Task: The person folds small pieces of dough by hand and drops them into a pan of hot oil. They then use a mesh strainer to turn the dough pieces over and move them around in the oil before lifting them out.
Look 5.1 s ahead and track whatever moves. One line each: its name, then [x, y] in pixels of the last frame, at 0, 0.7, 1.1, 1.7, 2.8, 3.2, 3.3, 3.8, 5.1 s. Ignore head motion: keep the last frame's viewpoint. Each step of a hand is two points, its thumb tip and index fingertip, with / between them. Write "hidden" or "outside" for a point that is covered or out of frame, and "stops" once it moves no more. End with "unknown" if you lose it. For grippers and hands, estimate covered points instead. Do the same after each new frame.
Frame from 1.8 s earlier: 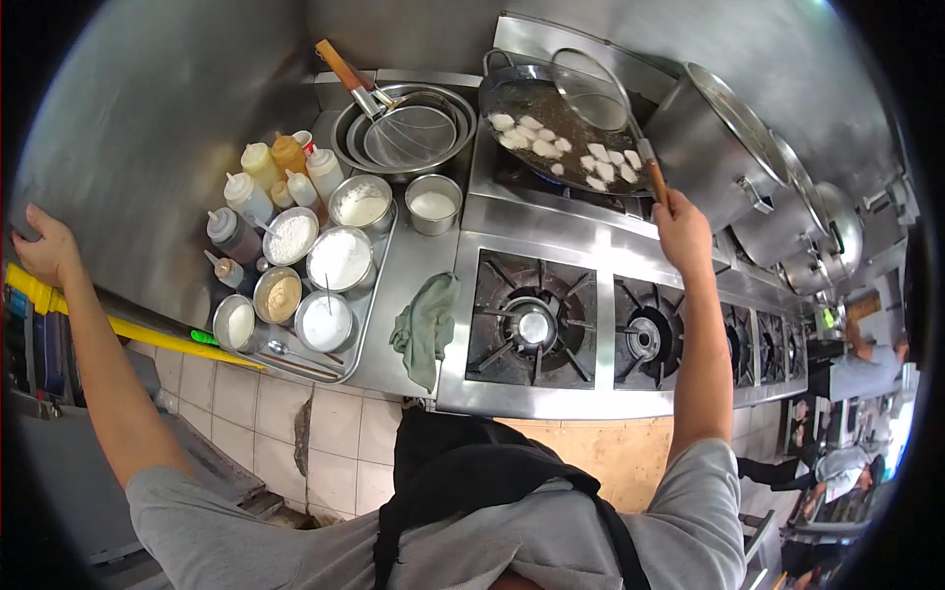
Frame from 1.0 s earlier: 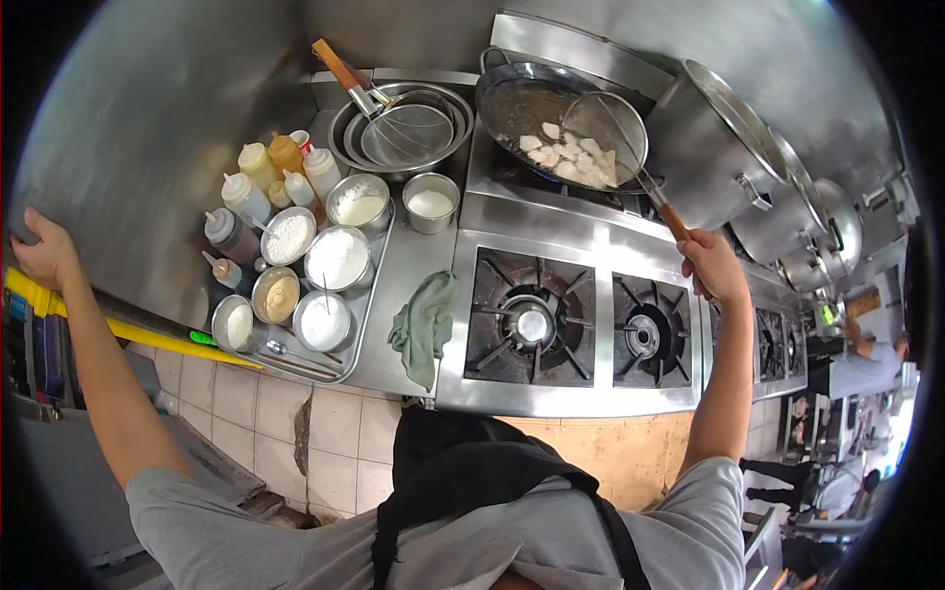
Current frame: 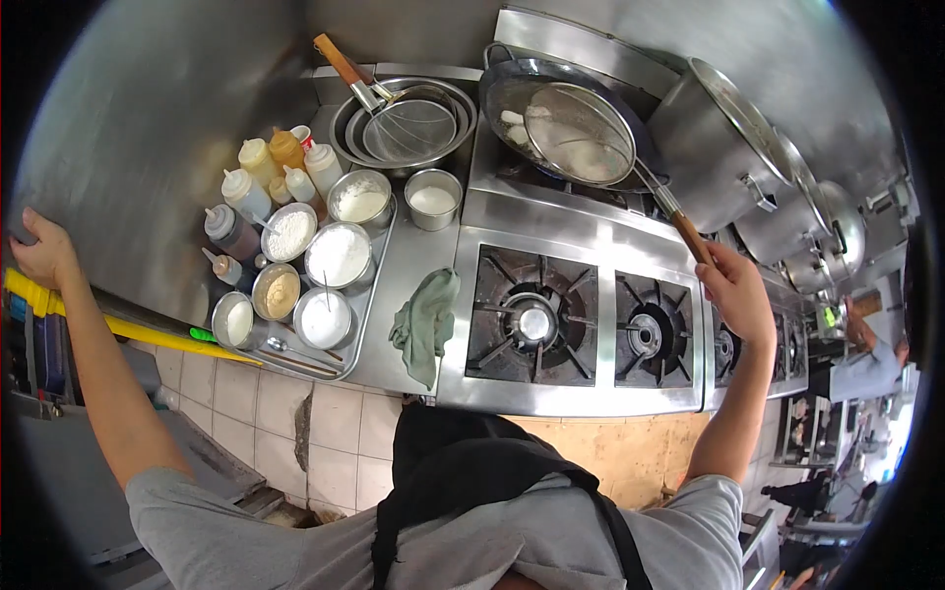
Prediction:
mesh strainer with wooden handle: [583, 137] [617, 115] [563, 100] [537, 106] [623, 84] [611, 112] [605, 115] [575, 122] [631, 74]
batch of pale dough pieces: [561, 146] [559, 131] [545, 125] [541, 136] [581, 148] [587, 146] [591, 148] [585, 147] [589, 138]
right hand: [703, 264]/[697, 247] [672, 191]/[672, 199] [625, 177]/[626, 187] [631, 203]/[626, 203] [674, 181]/[679, 176] [669, 196]/[671, 196] [665, 201]/[665, 205] [659, 216]/[654, 222] [682, 185]/[688, 175]

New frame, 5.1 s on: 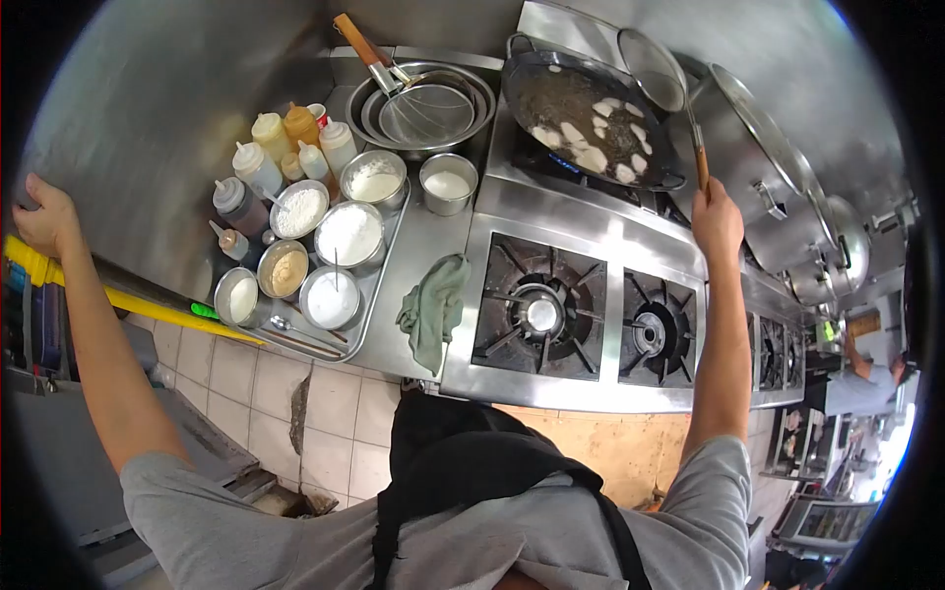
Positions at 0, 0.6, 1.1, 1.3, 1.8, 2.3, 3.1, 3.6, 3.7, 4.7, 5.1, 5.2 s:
mesh strainer with wooden handle: [654, 74] [432, 98] [432, 115] stops
brass stove gas knob: hidden hidden hidden hidden [474, 363] [474, 363] [474, 363] [474, 363] [474, 363] [504, 385] [523, 392] [527, 394]
right hand: [699, 186]/[705, 177] [465, 147]/[460, 168] [582, 329]/[571, 336] [594, 451]/[588, 455] [555, 535]/[552, 539] [553, 546]/[550, 546] [598, 570]/[590, 572] [620, 553]/[613, 554] [628, 547]/[621, 548] [605, 575]/[601, 574] stops

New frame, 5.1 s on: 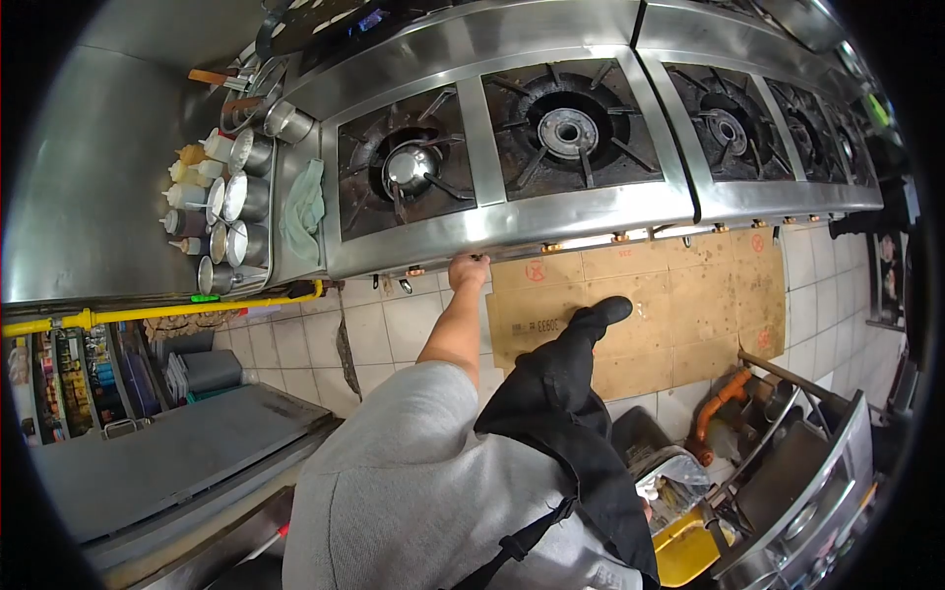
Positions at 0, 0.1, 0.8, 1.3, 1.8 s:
left hand: [488, 253]/[474, 252] [489, 254]/[474, 253] [559, 324]/[555, 321] [706, 270]/[698, 269] [815, 277]/[808, 270]
right hand: [633, 492]/[631, 491] [634, 489]/[632, 489] [663, 450]/[660, 449] [715, 447]/[708, 448] [773, 414]/[766, 415]

